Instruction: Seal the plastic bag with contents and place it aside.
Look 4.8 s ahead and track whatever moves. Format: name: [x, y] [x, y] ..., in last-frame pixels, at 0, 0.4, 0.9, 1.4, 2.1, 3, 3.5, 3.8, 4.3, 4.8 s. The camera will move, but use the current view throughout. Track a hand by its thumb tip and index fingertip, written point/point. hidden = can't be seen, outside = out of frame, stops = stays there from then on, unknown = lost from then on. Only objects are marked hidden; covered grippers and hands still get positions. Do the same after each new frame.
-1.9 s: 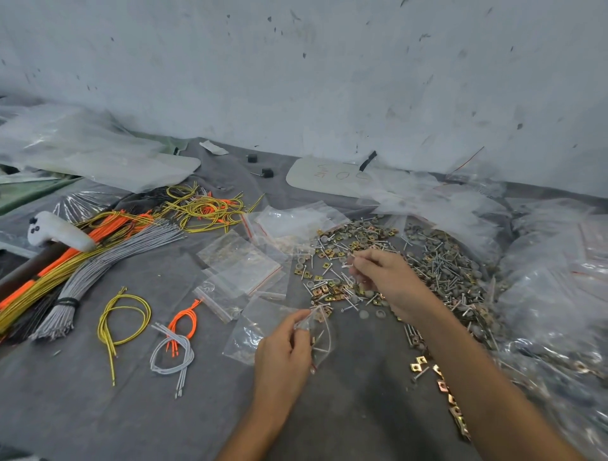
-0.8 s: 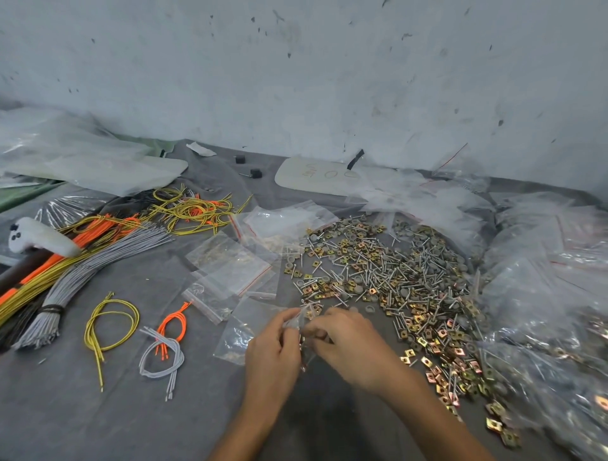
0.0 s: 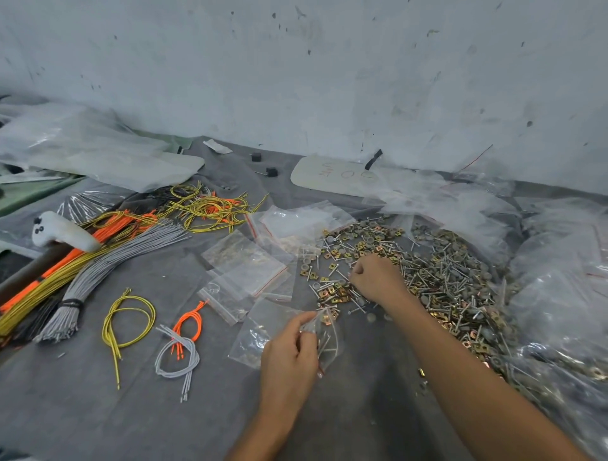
silver screw: hidden hidden [363, 301] [372, 351] stops
right hand: [357, 276]/[362, 289] [359, 271]/[360, 280] [375, 310]/[371, 314] [372, 321]/[373, 323] [341, 336]/[339, 341] [318, 356]/[323, 337] [323, 359]/[315, 331] [326, 353]/[320, 345] [373, 340]/[370, 340] [374, 350]/[384, 347]

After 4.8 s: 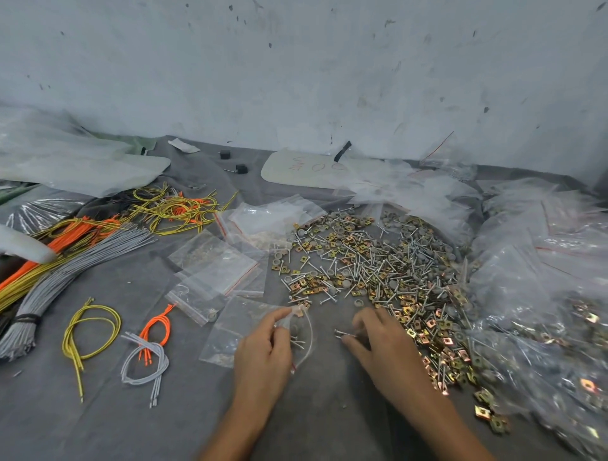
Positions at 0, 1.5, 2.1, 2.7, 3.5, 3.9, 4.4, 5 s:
right hand: [343, 336]/[353, 333] [300, 348]/[300, 350] [389, 430]/[383, 415] [391, 282]/[396, 286] [297, 337]/[297, 328] [311, 322]/[308, 319] [450, 300]/[438, 295] [428, 285]/[434, 289]

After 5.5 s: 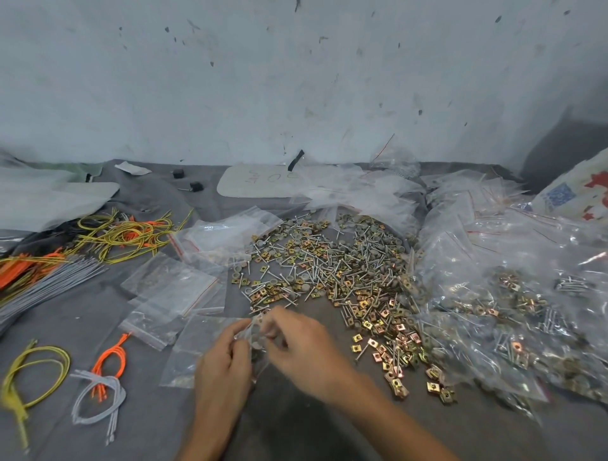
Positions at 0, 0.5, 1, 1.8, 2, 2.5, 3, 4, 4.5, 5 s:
right hand: [266, 341]/[266, 334] [272, 330]/[272, 328] [412, 288]/[404, 297] [404, 290]/[402, 289] [402, 288]/[402, 291] [378, 289]/[379, 295] [357, 283]/[355, 285] [345, 256]/[346, 261] [256, 337]/[256, 331] [366, 239]/[363, 244]

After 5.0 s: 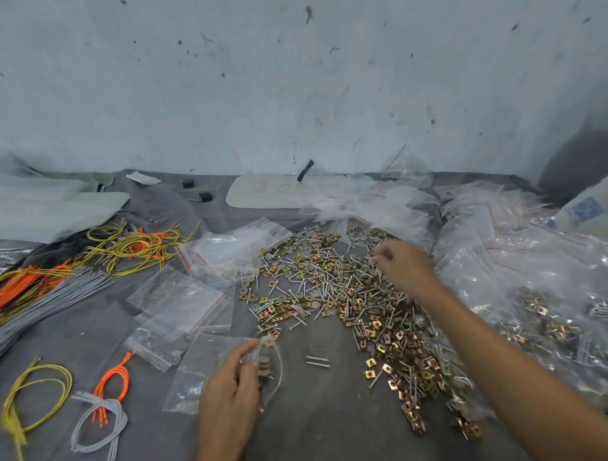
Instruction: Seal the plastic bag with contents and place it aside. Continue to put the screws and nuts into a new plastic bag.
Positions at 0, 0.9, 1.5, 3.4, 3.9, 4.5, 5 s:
clear zip bag: [219, 373] [219, 370] [214, 372] hidden hidden hidden [317, 316]
right hand: [379, 255]/[376, 261] [387, 247]/[382, 249] [258, 365]/[261, 361] unknown

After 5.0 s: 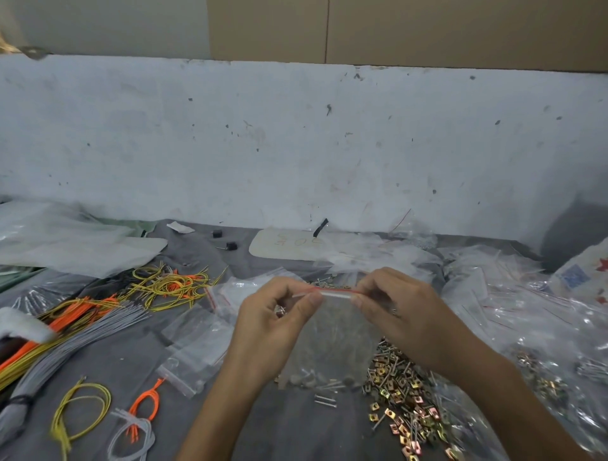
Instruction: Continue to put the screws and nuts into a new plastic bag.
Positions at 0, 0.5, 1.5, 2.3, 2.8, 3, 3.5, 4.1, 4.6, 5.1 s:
clear zip bag: [328, 340] [340, 350] hidden hidden hidden hidden hidden hidden hidden hidden
clear zip bag: [201, 336] [201, 336] [201, 336] [210, 338] [216, 340] [219, 340] [251, 388] [253, 389] stops
left hand: [318, 297]/[318, 298] [311, 306]/[323, 299] unknown
right hand: [353, 297]/[357, 305] [380, 322]/[398, 323] unknown

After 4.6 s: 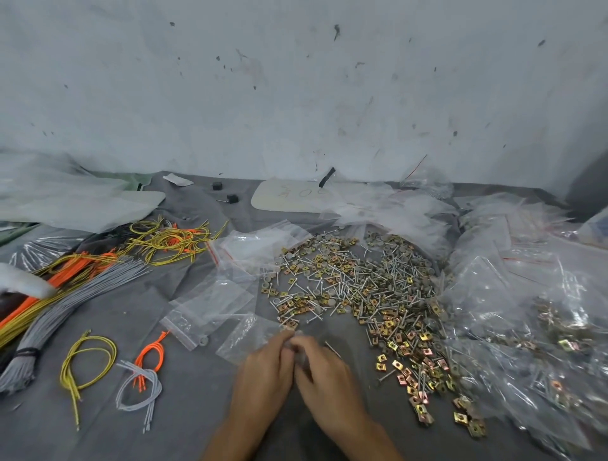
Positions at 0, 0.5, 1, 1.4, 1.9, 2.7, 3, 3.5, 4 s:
right hand: [293, 363]/[288, 341] [328, 357]/[326, 360] [301, 355]/[300, 345] [341, 276]/[343, 283] [344, 284]/[340, 279] [320, 348]/[315, 340] [305, 344]/[302, 342] [298, 345]/[293, 343] [337, 282]/[342, 281]

